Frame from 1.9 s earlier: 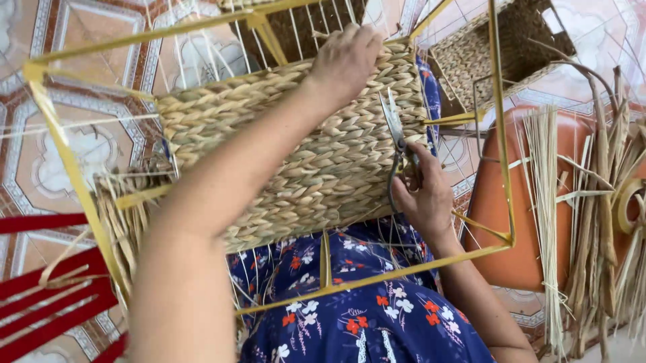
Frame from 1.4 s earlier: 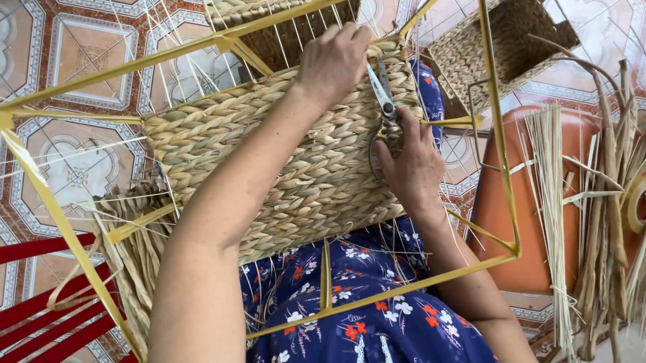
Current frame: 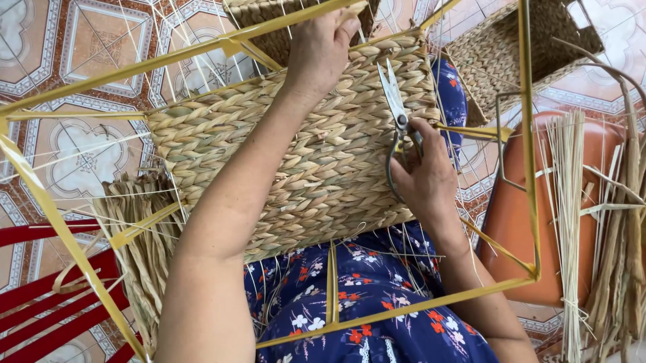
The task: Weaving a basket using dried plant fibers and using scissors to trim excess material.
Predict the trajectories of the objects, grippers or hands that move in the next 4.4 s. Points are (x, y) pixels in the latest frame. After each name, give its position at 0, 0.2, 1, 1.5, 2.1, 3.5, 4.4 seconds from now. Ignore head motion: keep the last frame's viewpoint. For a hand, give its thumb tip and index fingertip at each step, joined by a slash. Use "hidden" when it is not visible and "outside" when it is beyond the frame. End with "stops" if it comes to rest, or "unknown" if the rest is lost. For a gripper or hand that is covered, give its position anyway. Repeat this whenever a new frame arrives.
metal scissors: (402, 121) (400, 136) (425, 182) (431, 186) (432, 189) (433, 195) (433, 195)
bunch of dried fiber offcuts: (355, 9) (355, 22) (393, 55) (406, 90) (398, 63) (425, 92) (418, 72)
left hand: (355, 20)/(349, 21) (360, 36)/(349, 31) (381, 79)/(379, 73) (406, 112)/(397, 104) (395, 71)/(389, 78) (426, 103)/(414, 99) (422, 83)/(417, 82)
right hand: (383, 159)/(415, 121) (393, 175)/(415, 135) (413, 216)/(432, 180) (415, 220)/(442, 187) (418, 223)/(443, 188) (420, 229)/(442, 194) (421, 228)/(443, 194)

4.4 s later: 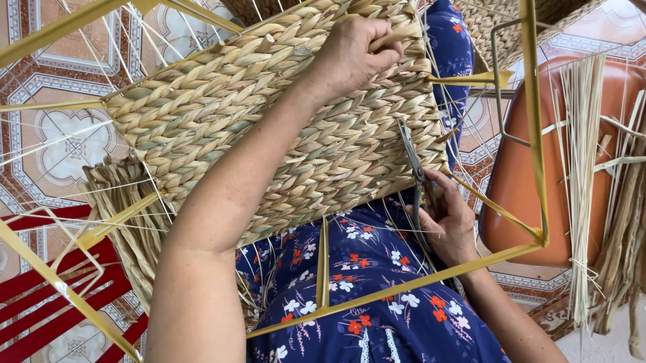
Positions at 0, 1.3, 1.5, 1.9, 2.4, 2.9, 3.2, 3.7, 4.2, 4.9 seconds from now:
metal scissors: (418, 174) (417, 173) (418, 173) (422, 146) (419, 140) (418, 139) (420, 145) (438, 189) (453, 191) (456, 183)
bunch of dried fiber offcuts: (392, 38) (403, 70) (403, 69) (409, 56) (387, 44) (405, 63) (403, 53) (378, 35) (459, 123) (460, 128)
left hand: (399, 51)/(394, 51) (401, 77)/(396, 66) (398, 76)/(393, 65) (407, 66)/(394, 63) (394, 59)/(385, 57) (405, 75)/(395, 64) (398, 65)/(391, 60) (379, 48)/(366, 58) (449, 125)/(442, 123) (451, 137)/(446, 132)
right hand: (407, 210)/(428, 172) (404, 208)/(426, 172) (408, 208)/(428, 170) (447, 176)/(416, 154) (449, 169)/(412, 150) (449, 167)/(412, 146) (448, 173)/(414, 153) (442, 222)/(442, 186) (442, 228)/(465, 196) (448, 218)/(468, 185)

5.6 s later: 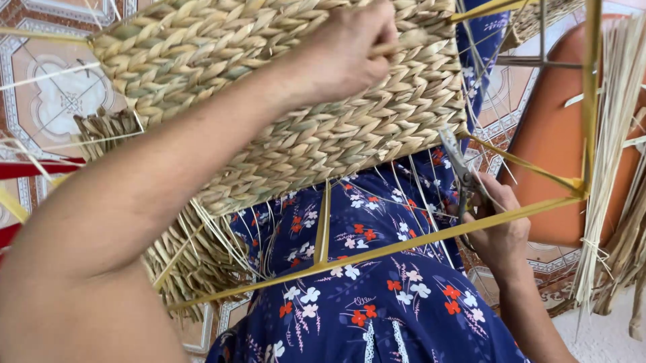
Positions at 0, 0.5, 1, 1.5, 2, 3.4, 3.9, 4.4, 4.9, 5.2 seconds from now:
metal scissors: (465, 177) (421, 187) (387, 204) (442, 160) (430, 148) (393, 150) (402, 167) (408, 163) (432, 178) (429, 179)
bunch of dried fiber offcuts: (396, 45) (357, 198) (375, 116) (399, 84) (400, 78) (377, 90) hidden hidden hidden hidden
left hand: (380, 65)/(377, 61) (335, 197)/(342, 201) (355, 126)/(354, 133) (394, 95)/(379, 98) (398, 110)/(385, 94) (373, 96)/(362, 96) (311, 132)/(314, 128) (338, 110)/(335, 100) (341, 119)/(335, 119) (362, 143)/(367, 140)
right hand: (458, 205)/(478, 173) (430, 217)/(432, 182) (414, 234)/(393, 195) (443, 194)/(454, 157) (435, 186)/(443, 146) (404, 187)/(402, 146) (422, 201)/(411, 160) (420, 192)/(413, 156) (445, 208)/(438, 172) (445, 210)/(436, 174)

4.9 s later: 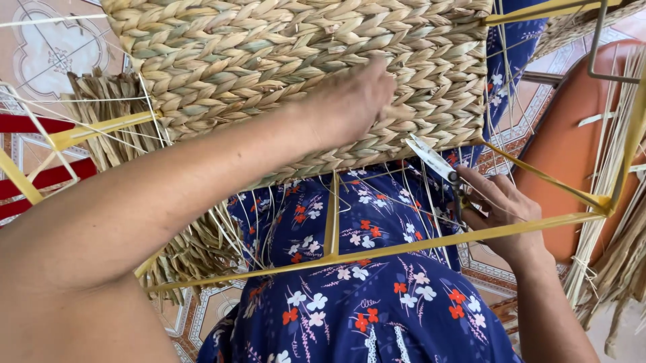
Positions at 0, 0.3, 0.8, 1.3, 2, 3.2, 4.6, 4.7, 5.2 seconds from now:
metal scissors: (453, 176) (450, 177) (435, 172) (443, 171) (403, 169) (396, 164) (381, 88) (382, 87) (367, 78)
left hand: (376, 105)/(371, 103) (390, 133)/(395, 130) (395, 151)/(388, 136) (362, 112)/(344, 108) (353, 157)/(341, 137) (321, 150)/(323, 141) (322, 55)/(307, 36) (318, 52)/(305, 31) (327, 47)/(316, 30)
right hand: (462, 208)/(462, 170) (462, 209)/(459, 172) (450, 206)/(442, 165) (450, 203)/(448, 163) (428, 198)/(409, 156) (424, 196)/(401, 152) (389, 134)/(393, 79) (394, 134)/(395, 78) (379, 123)/(376, 67)

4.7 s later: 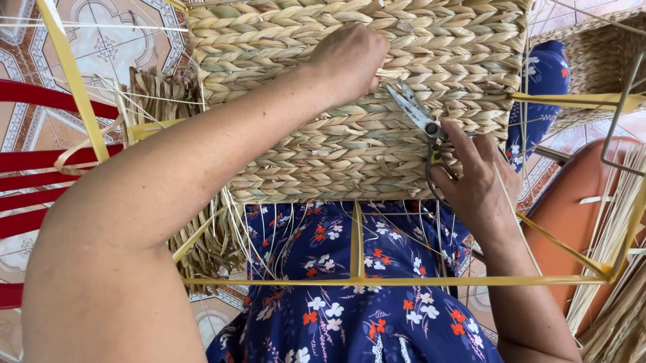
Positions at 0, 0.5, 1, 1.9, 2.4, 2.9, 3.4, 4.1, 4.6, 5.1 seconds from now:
metal scissors: (431, 128) (419, 117) (430, 113) (392, 58) (389, 54) (476, 53) (445, 63) (373, 26) (371, 20) (401, 23)
yellow basket frame with woven base: (361, 101) (361, 101) (361, 101) (361, 101) (361, 101) (361, 101) (361, 101) (350, 95) (351, 87) (358, 86)
bunch of dried fiber offcuts: (387, 73) (391, 65) (372, 8) (373, 10) (371, 9) outside hidden hidden hidden hidden
left hand: (372, 83)/(364, 63) (384, 82)/(377, 64) (364, 21)/(355, 8) (363, 15)/(361, 11) (365, 11)/(361, 10) (75, 21)/(72, 17) (94, 91)/(60, 67) (189, 45)/(198, 41) (265, 37)/(270, 35) (272, 34)/(277, 32)
right hand: (433, 172)/(447, 123) (421, 159)/(430, 110) (432, 155)/(443, 109) (398, 104)/(407, 51) (394, 96)/(404, 47) (461, 91)/(488, 54) (443, 106)/(458, 60) (386, 72)/(384, 14) (386, 67)/(385, 12) (394, 74)/(416, 16)

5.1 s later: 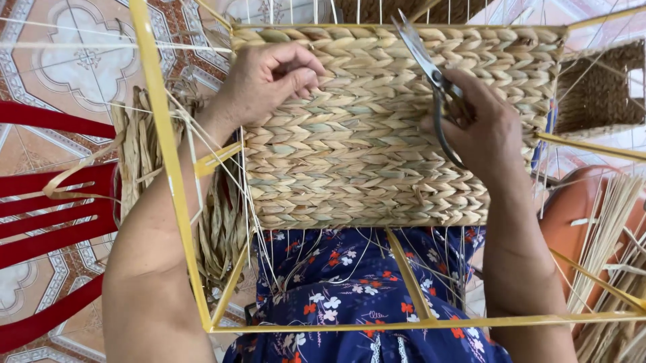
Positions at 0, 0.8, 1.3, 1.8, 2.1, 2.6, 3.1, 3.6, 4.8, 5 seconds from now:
metal scissors: (436, 77) (428, 156) (433, 155) (435, 155) (433, 155) (452, 154) (409, 170) (390, 166) (361, 189) (344, 184)
left hand: (313, 75)/(318, 73) (183, 175)/(198, 181) (301, 196)/(306, 156) (385, 118)/(394, 106) (404, 111)/(394, 107) (357, 79)/(357, 81) (358, 128)/(348, 126) (349, 110)/(343, 113) (294, 166)/(286, 162) (286, 165)/(280, 164)
right hand: (424, 121)/(452, 73) (435, 196)/(442, 150) (437, 196)/(444, 149) (442, 195)/(446, 151) (437, 194)/(444, 150) (448, 190)/(464, 151) (421, 205)/(420, 163) (395, 199)/(401, 160) (385, 219)/(367, 178) (366, 211)/(350, 173)

